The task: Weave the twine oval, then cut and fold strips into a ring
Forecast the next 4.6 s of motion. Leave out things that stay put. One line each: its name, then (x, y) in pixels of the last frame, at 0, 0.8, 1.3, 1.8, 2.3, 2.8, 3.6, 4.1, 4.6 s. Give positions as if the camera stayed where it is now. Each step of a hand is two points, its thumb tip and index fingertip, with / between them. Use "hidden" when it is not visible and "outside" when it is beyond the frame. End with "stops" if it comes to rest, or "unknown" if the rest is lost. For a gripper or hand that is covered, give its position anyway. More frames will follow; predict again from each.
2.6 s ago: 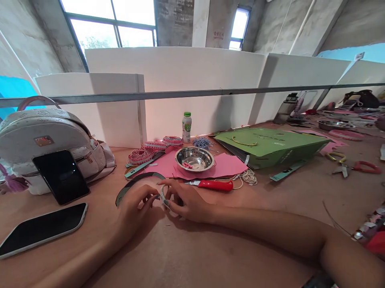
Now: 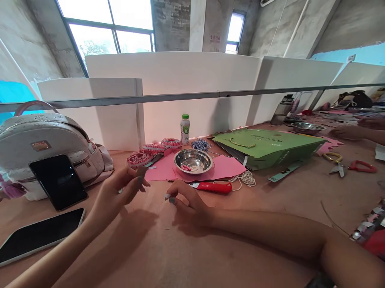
long grey-green strip: (141, 172) (126, 201) (125, 200) (130, 199) (125, 200) (126, 201) (134, 195) (129, 195) (115, 204)
left hand: (143, 180)/(142, 183) (156, 207)/(160, 204) (160, 209)/(161, 213) (159, 207)/(159, 212) (158, 209)/(161, 212) (158, 212)/(163, 216) (159, 211)/(159, 223) (157, 208)/(162, 212) (163, 216)/(165, 219)
right hand: (171, 198)/(169, 200) (165, 201)/(168, 205) (165, 203)/(169, 206) (166, 204)/(168, 208) (165, 204)/(170, 207) (164, 206)/(168, 209) (164, 213)/(173, 217) (165, 204)/(167, 213) (168, 214)/(169, 215)

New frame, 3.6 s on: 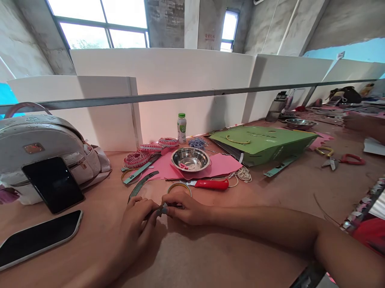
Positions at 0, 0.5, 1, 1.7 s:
long grey-green strip: (132, 194) (127, 195) (113, 204) (120, 205)
left hand: (157, 209)/(158, 221) (155, 206)/(161, 210) (162, 214)/(164, 217) (158, 223)/(164, 231)
right hand: (162, 211)/(172, 215) (164, 202)/(166, 211) (166, 212)/(167, 213) (168, 219)/(169, 220)

